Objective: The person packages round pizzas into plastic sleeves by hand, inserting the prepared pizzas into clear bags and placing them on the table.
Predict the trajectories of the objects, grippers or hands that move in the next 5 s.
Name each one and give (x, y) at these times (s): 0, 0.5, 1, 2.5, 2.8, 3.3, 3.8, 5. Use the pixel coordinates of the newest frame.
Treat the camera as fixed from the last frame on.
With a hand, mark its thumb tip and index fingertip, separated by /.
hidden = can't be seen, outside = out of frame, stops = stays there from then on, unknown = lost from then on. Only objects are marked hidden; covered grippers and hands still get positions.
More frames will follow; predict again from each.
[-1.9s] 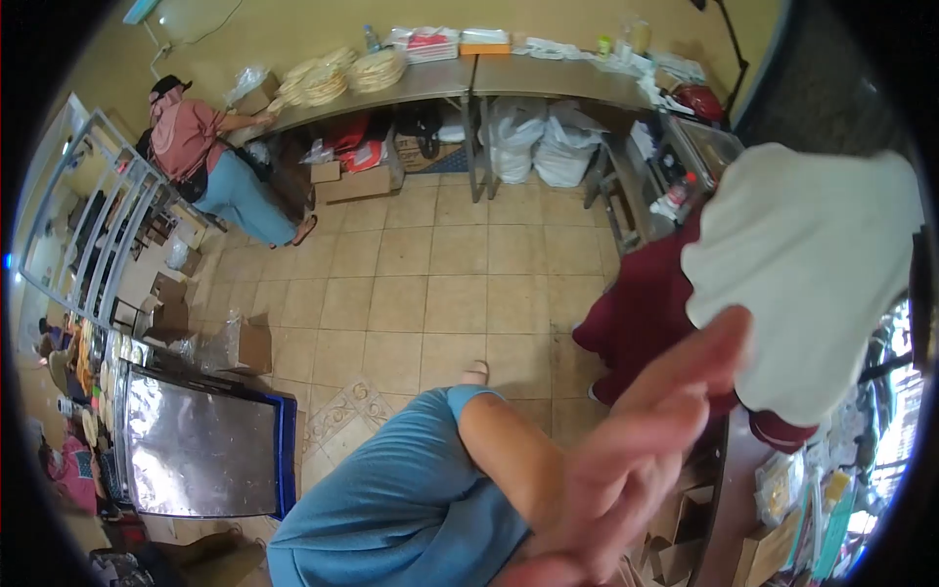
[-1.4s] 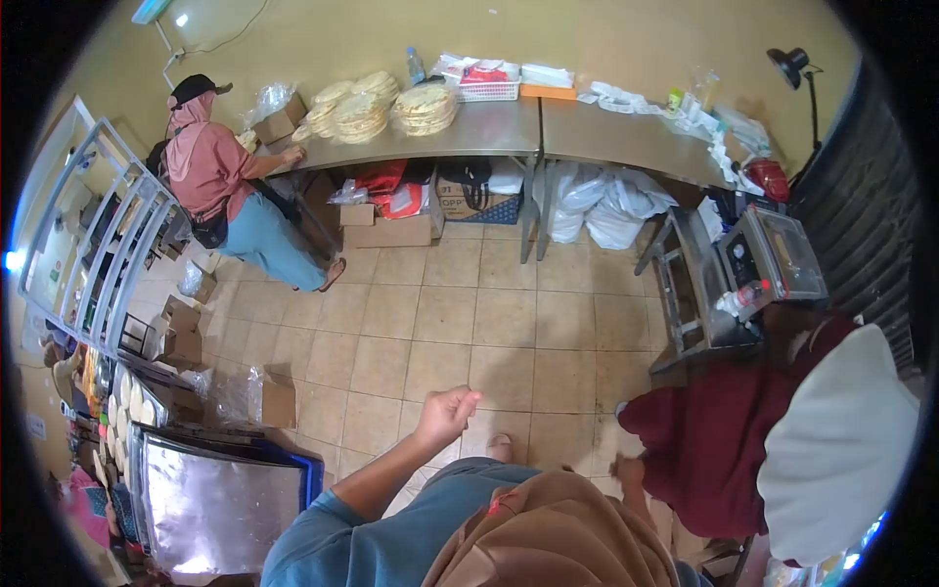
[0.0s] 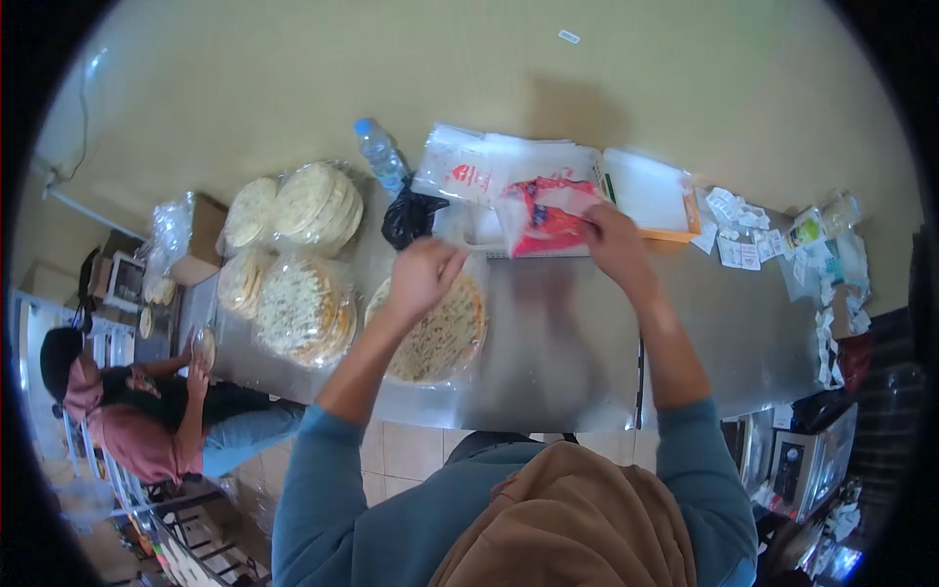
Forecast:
pink tissue pack: (550, 214) (633, 315) (619, 313) stops
long plastic packet with red print: (491, 175) (524, 194) (543, 160) (606, 101) (653, 196) (653, 204) stops
clear plastic sleeve: hidden hidden hidden (545, 184) (588, 248) (709, 254) (620, 348) (333, 468)
left hand: (461, 256)/(453, 261) (516, 224)/(529, 203) (521, 159)/(522, 154) (557, 101)/(577, 89) (645, 193)/(654, 187) (627, 298)/(640, 320) (565, 376)/(569, 377) (388, 491)/(382, 475)
right hand: (587, 225)/(586, 218) (662, 334)/(662, 323) (532, 234)/(536, 217) (583, 190)/(577, 197) (606, 267)/(599, 271) (745, 293)/(731, 282) (651, 362)/(648, 359) (362, 475)/(337, 460)

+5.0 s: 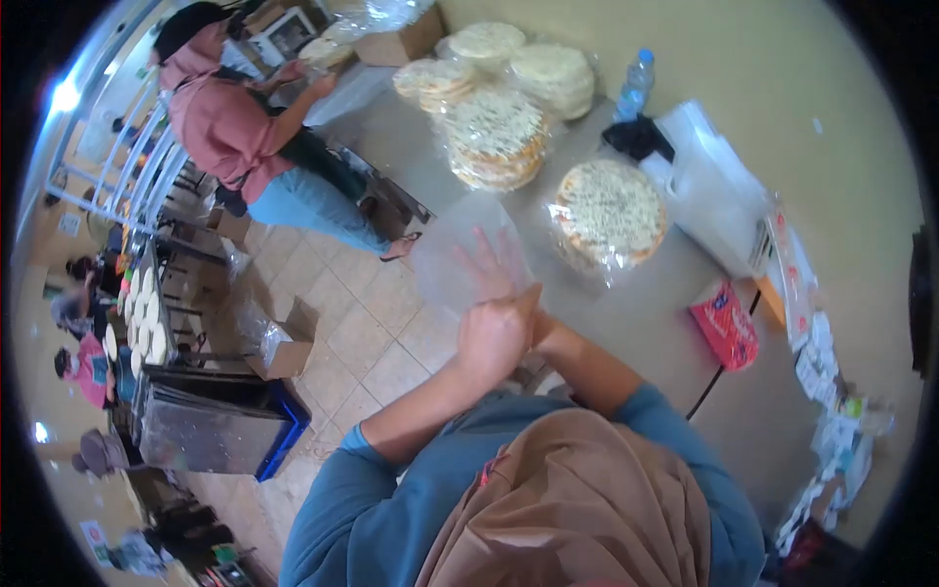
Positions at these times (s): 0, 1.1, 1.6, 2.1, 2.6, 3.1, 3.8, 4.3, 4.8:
clear plastic sleeve: (472, 257) (552, 156) (748, 369) (757, 460) (737, 461) (755, 440) (768, 433) (772, 420) (765, 422)
left hand: (527, 309)/(534, 290) (577, 111)/(573, 108) (784, 383)/(787, 383) (762, 464)/(765, 463) (778, 453)/(776, 450) (750, 478)/(749, 476) (754, 460)/(761, 473) (760, 454)/(769, 469) (754, 456)/(765, 467)

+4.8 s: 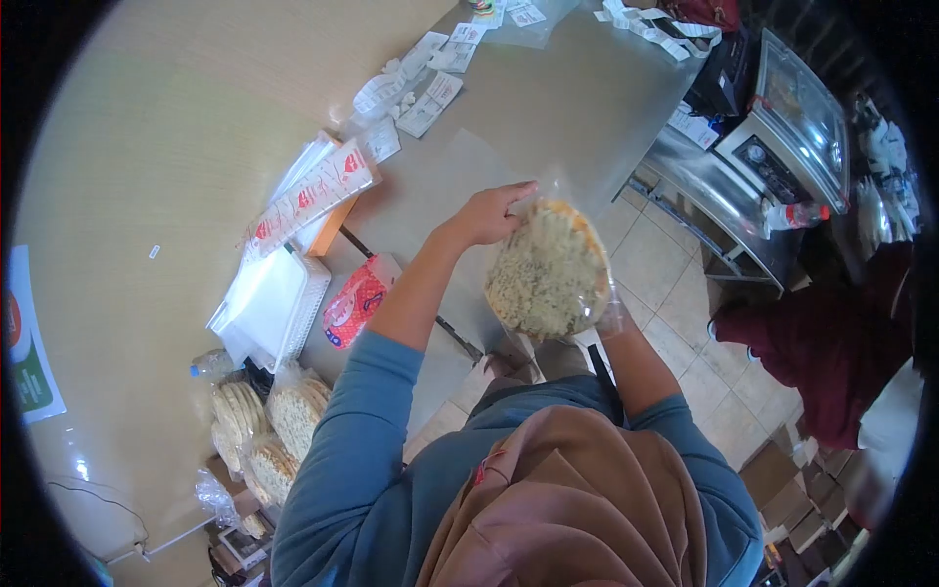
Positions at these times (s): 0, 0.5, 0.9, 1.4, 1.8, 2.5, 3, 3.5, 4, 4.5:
round cheese pizza: hidden hidden hidden hidden hidden (464, 214) (472, 175) stops
clear plastic sleeve: (477, 188) (464, 189) (474, 202) (480, 216) (486, 217) (478, 208) (480, 170) stops
clear plastic sleeve: hidden hidden hidden hidden hidden hidden hidden (263, 300) (263, 302) (261, 436)
left hand: (512, 219)/(534, 182) (528, 220)/(534, 199) (454, 260)/(446, 267) (477, 280)/(485, 290) (485, 285)/(493, 290) (526, 257)/(523, 260) (422, 388)/(426, 376) (291, 466)/(291, 456) (270, 455)/(270, 446) (273, 461)/(275, 451)

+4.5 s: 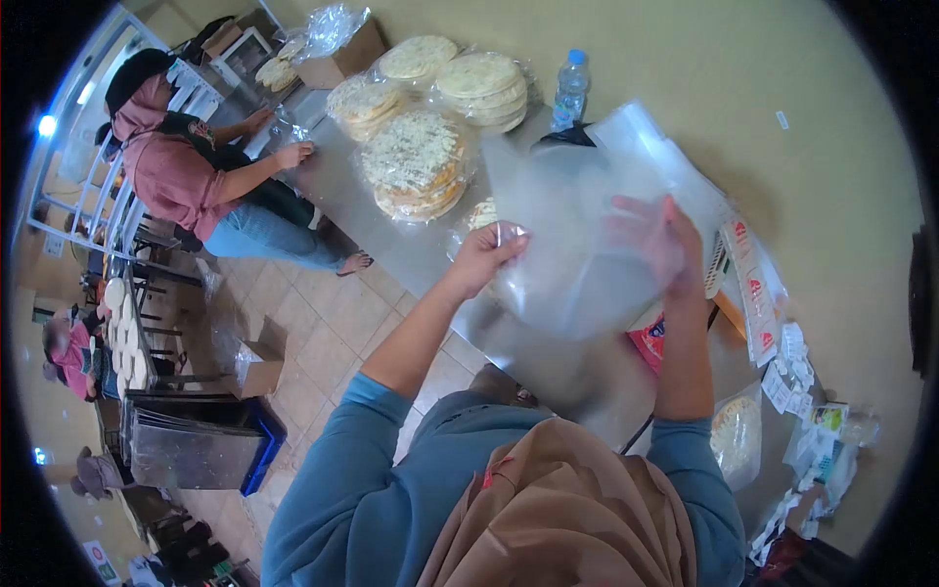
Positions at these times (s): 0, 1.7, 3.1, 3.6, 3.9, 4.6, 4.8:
clear plastic sleeve: (580, 242) (436, 320) (551, 278) (610, 382) (620, 383) (594, 376) (589, 382)
left hand: (519, 236)/(525, 231) (421, 327)/(420, 318) (598, 285)/(599, 284) (609, 413)/(616, 418) (607, 407)/(627, 411) (541, 351)/(530, 353) (538, 360)/(530, 365)
right hand: (666, 203)/(634, 208) (410, 359)/(403, 345) unknown

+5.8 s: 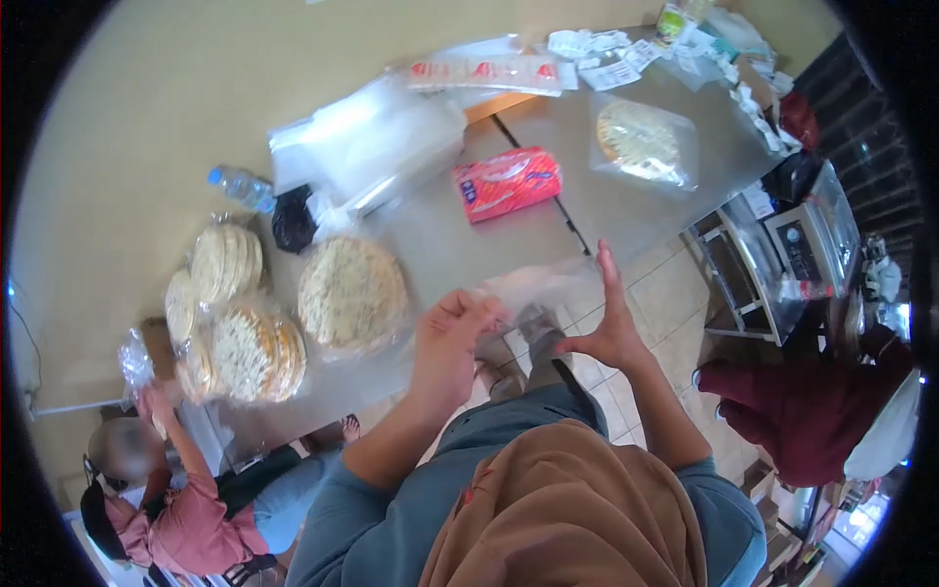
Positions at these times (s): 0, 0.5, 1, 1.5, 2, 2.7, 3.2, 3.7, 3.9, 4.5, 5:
round cheese pizza: (540, 286) (651, 112) (648, 107) (632, 135) stops
round cheese pizza: (349, 293) (349, 293) (349, 293) (349, 293) (349, 293) (349, 293) (349, 293) (341, 284) (351, 283) (601, 273) (610, 265)
clear plastic sleeve: (537, 286) (654, 111) (649, 109) (634, 138) stops
clear plastic sleeve: hidden hidden (391, 138) (439, 206) (348, 415) (314, 479) (330, 484) (247, 490) (223, 405) (391, 235) (462, 232)
left hand: (494, 303)/(498, 311) (695, 154)/(696, 153) (394, 179)/(395, 158) (434, 259)/(404, 237) (349, 451)/(338, 451) (335, 486)/(326, 480) (299, 498)/(301, 496) (186, 461)/(182, 462) (162, 388)/(156, 391) (345, 219)/(358, 184) (418, 253)/(432, 217)
right hand: (561, 331)/(595, 252) (694, 123)/(677, 111) (653, 127)/(639, 115) (432, 202)/(440, 194) (329, 427)/(353, 431) (334, 460)/(313, 458) (336, 335)/(340, 331) (340, 271)/(344, 261) (369, 270)/(362, 255) (609, 268)/(603, 245) (629, 264)/(622, 243)

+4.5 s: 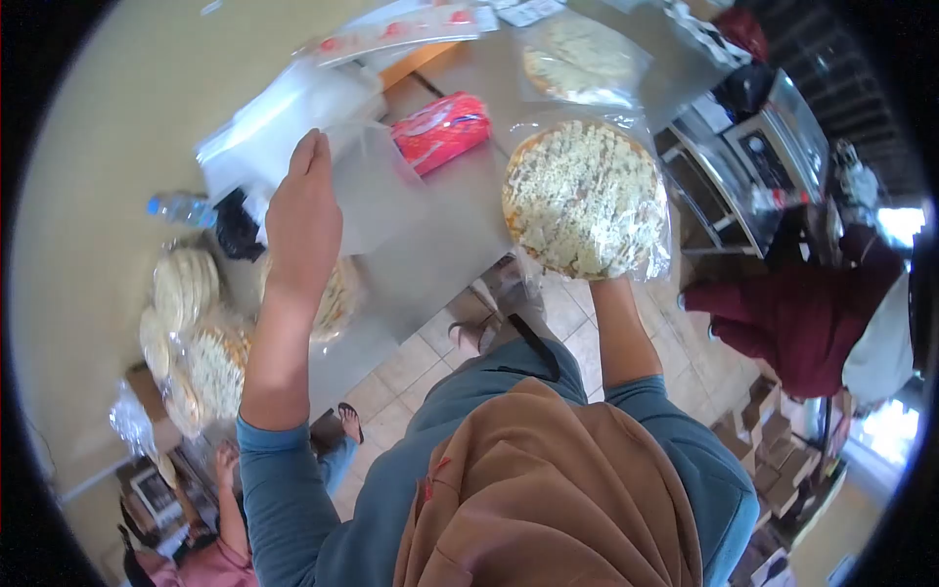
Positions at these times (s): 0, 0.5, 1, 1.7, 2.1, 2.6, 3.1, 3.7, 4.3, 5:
round cheese pizza: (584, 200) (591, 191) (575, 241) (494, 295) (483, 298) (484, 273) (455, 249) (496, 192) outside (504, 23)
clear plastic sleeve: (367, 191) (453, 177) (471, 206) (467, 224) (461, 228) (470, 242) (453, 241) (494, 186) outside (507, 23)
clear plastic sleeve: hidden hidden hidden hidden hidden hidden hidden hidden (285, 96) (252, 94)
left hand: (310, 185)/(319, 142) (396, 208)/(404, 166) (439, 251)/(456, 201) (454, 258)/(461, 212) (449, 275)/(459, 252) (423, 292)/(427, 300) (455, 314)/(460, 316) (467, 231)/(473, 239) (398, 105)/(393, 110) (251, 130)/(245, 146)
right hand: (596, 191)/(583, 170) (613, 186)/(600, 166) (605, 231)/(585, 209) (504, 258)/(482, 246) (488, 259)/(467, 249) (502, 238)/(480, 229) (487, 219)/(459, 204) (526, 211)/(531, 157) (593, 25)/(577, 15) (438, 71)/(399, 31)

